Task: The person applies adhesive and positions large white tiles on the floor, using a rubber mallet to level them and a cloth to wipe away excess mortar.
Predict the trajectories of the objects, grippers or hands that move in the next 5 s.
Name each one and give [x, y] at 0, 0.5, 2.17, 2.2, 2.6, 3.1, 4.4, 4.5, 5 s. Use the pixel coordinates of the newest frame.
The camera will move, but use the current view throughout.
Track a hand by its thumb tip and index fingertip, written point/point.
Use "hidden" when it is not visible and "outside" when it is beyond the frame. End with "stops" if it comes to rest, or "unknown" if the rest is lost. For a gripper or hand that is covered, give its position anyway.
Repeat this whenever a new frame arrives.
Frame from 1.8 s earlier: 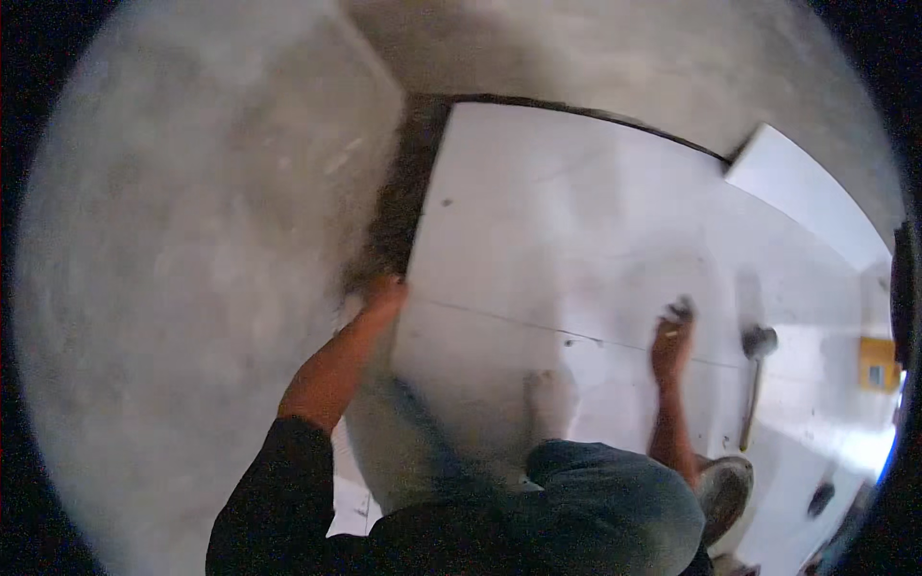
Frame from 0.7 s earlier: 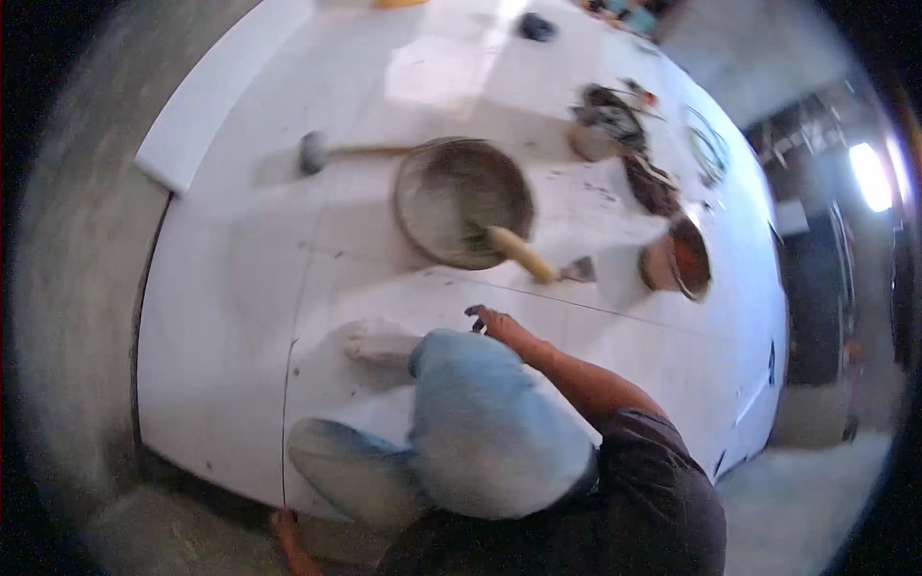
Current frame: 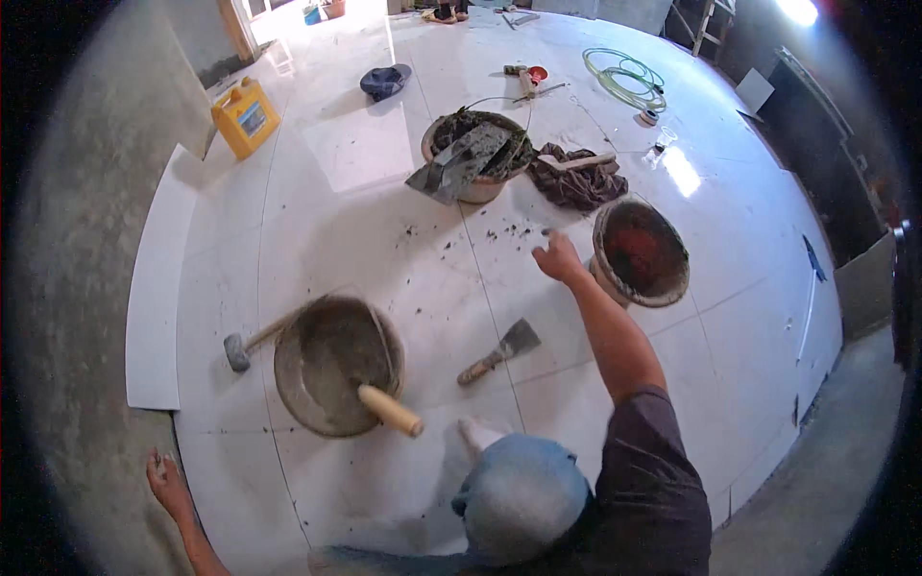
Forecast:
dark brown cloth: [578, 180] [585, 184] [597, 196] [598, 194] [635, 145] [338, 407] [330, 483] [341, 461] [378, 529]
left hand: [165, 462]/[153, 456] [181, 506]/[161, 504] [197, 514]/[174, 513] [200, 515]/[176, 514] [206, 494]/[187, 486] outside/[336, 516] [404, 525]/[364, 514] [409, 545]/[368, 516] [327, 519]/[325, 499]
right hand: [540, 251]/[551, 232] [550, 172]/[557, 159] [607, 165]/[615, 172] [611, 160]/[620, 166] [671, 124]/[678, 131] [392, 363]/[367, 297] [333, 455]/[329, 426] [329, 449]/[331, 434] [345, 494]/[365, 499]

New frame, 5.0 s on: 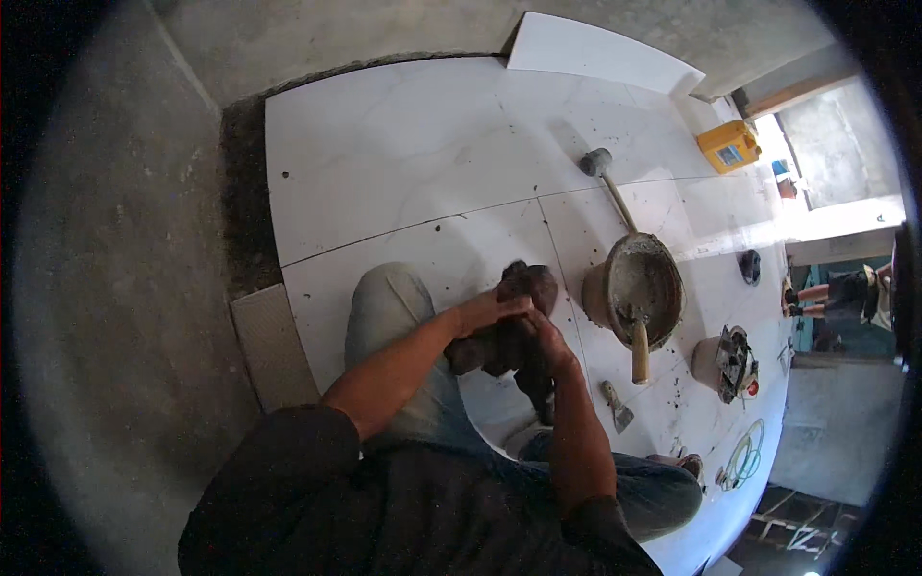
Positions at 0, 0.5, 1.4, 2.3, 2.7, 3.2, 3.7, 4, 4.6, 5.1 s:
dark brown cloth: [507, 334] [485, 304] [499, 253] [401, 264] [423, 251] [432, 278] [465, 330] stops
grey rubber mallet with wooden handle: [609, 186] [609, 186] [609, 186] [609, 186] [609, 186] [609, 186] [606, 179] [604, 188] [446, 183] [445, 164]
left hand: [520, 279]/[510, 264] [474, 256]/[487, 267] [414, 219]/[418, 219] [310, 363]/[312, 358] [340, 409]/[336, 396] [288, 287]/[270, 282] [375, 216]/[360, 188] [399, 205]/[383, 175] [405, 187]/[390, 158] [400, 200]/[386, 171]
right hand: [544, 298]/[509, 306] [513, 284]/[538, 270] [495, 256]/[501, 235] [393, 257]/[389, 248] [408, 237]/[401, 224] [422, 279]/[416, 272] [606, 208]/[615, 191] [615, 213]/[621, 208] [477, 215]/[484, 213] [461, 213]/[474, 216]

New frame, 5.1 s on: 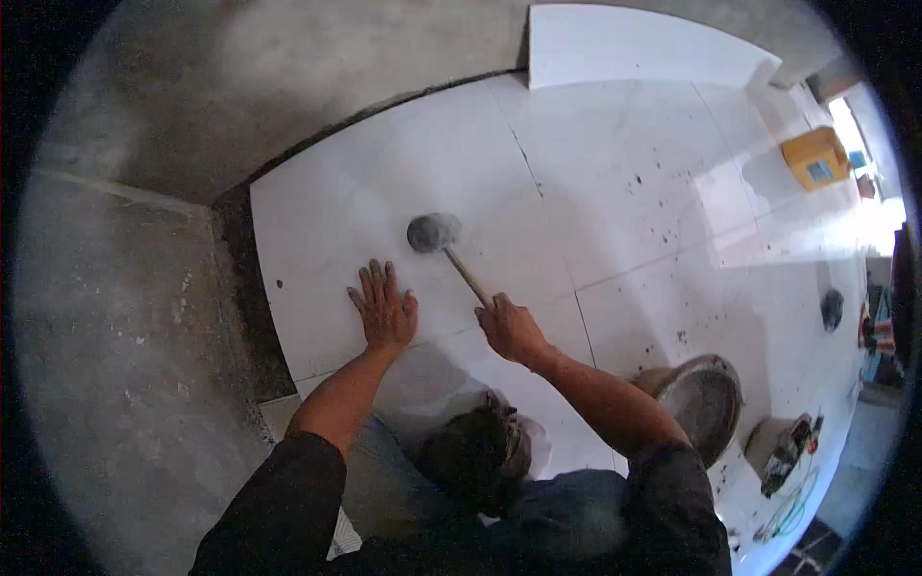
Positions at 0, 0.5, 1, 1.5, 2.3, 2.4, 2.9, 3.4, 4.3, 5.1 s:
grey rubber mallet with wooden handle: [454, 259] [442, 280] [447, 277] [444, 273] [439, 275] [434, 268] [445, 267] [409, 232] [426, 261] [442, 246]
left hand: [410, 300]/[388, 268] [424, 347]/[408, 293] unknown
right hand: [477, 323]/[497, 319] [482, 337]/[493, 339] [490, 333]/[500, 332] [498, 336]/[507, 336] [491, 324]/[502, 323] [492, 328]/[504, 327] [492, 320]/[504, 319] [464, 292]/[476, 290] [482, 306]/[496, 308] [496, 297]/[507, 301]

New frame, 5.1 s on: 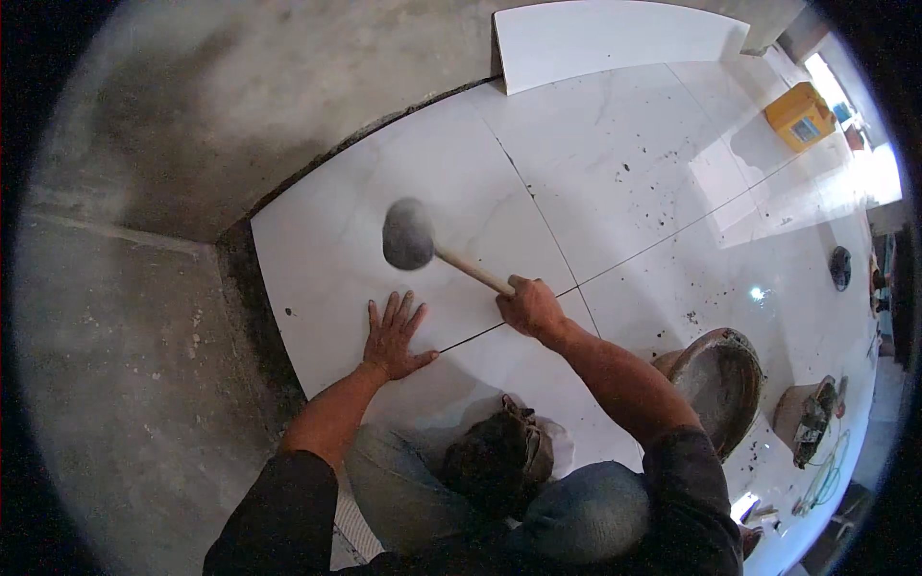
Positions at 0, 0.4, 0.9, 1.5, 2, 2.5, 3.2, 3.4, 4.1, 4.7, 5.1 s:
grey rubber mallet with wooden handle: [441, 255] [419, 244] [415, 254] [401, 236] [428, 264] [467, 249] [487, 226] [487, 237] [489, 230] [485, 233] [452, 211]
left hand: [436, 356]/[421, 307] [436, 355]/[421, 306] [435, 357]/[420, 308] [435, 359]/[421, 310] [439, 357]/[423, 311] [446, 353]/[430, 305] [454, 345]/[440, 299] [448, 339]/[426, 295] [447, 339]/[419, 299] unknown
right hand: [501, 300]/[513, 303] [492, 296]/[504, 300] [483, 303]/[492, 302] [474, 301]/[486, 304] [489, 316]/[503, 319] [509, 309]/[520, 310] [527, 294]/[542, 301] [530, 297]/[543, 304] [521, 298]/[540, 299] [523, 291]/[537, 296] [494, 287]/[511, 293]

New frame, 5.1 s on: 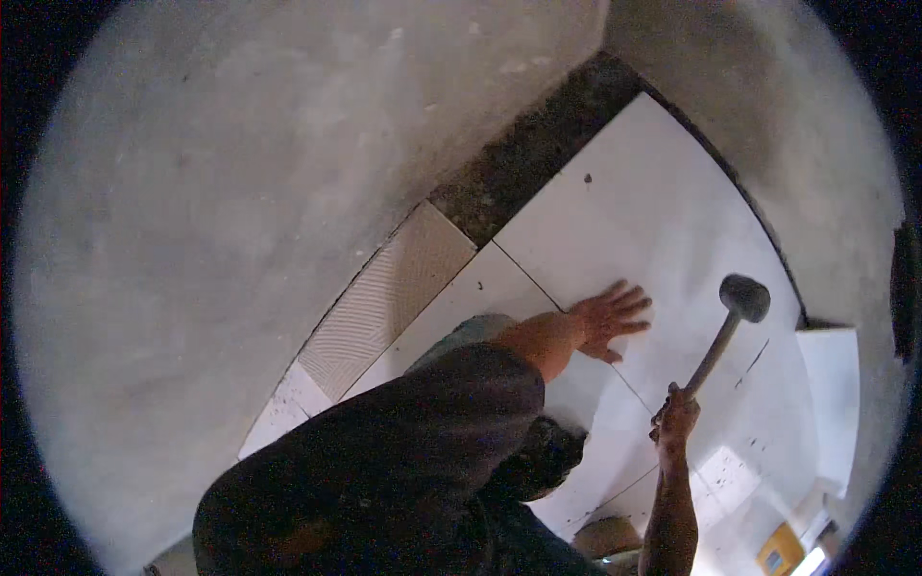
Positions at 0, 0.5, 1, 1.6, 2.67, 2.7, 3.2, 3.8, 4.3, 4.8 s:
grey rubber mallet with wooden handle: [725, 331] [702, 339] [715, 351] [711, 346] [675, 329] [670, 330] [660, 344] [659, 352] [658, 325] [668, 335]
left hand: [619, 360]/[648, 321] [603, 360]/[639, 330] [603, 362]/[640, 334] [604, 360]/[639, 332] [585, 343]/[613, 313] [586, 343]/[616, 314] [590, 344]/[623, 317] unknown
right hand: [671, 386]/[670, 402] [635, 376]/[630, 390] [641, 380]/[636, 392] [639, 380]/[633, 396] [612, 368]/[607, 376] [612, 370]/[607, 378] [611, 384]/[602, 393] [604, 379]/[595, 383] [607, 374]/[599, 379] [606, 385]/[599, 392]

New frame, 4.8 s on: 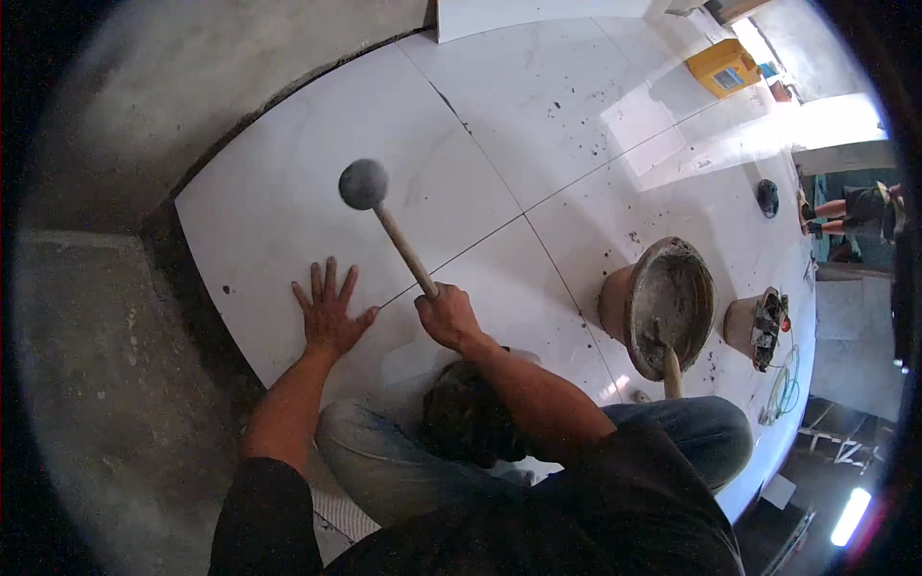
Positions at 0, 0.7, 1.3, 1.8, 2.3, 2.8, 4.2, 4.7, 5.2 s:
dark brown cloth: [471, 413] [471, 413] [471, 413] [471, 413] [471, 413] [479, 445] [483, 416] stops
grey rubber mallet with wooden handle: [385, 219] [539, 234] [543, 250] [546, 257] [539, 260] [538, 230] [410, 144] [409, 144] [407, 127]
left hand: [375, 308]/[352, 264] [399, 266]/[378, 233] [490, 182]/[493, 147] [434, 96]/[427, 67] [414, 100]/[377, 77] [487, 450]/[491, 432] [366, 218]/[335, 191] unknown
right hand: [422, 299]/[433, 304] [488, 290]/[488, 305] [490, 293]/[488, 312] [489, 298]/[487, 314] [485, 304]/[483, 318] [487, 287]/[489, 292] [420, 222]/[428, 232] [426, 214]/[434, 223] [428, 219]/[436, 231]

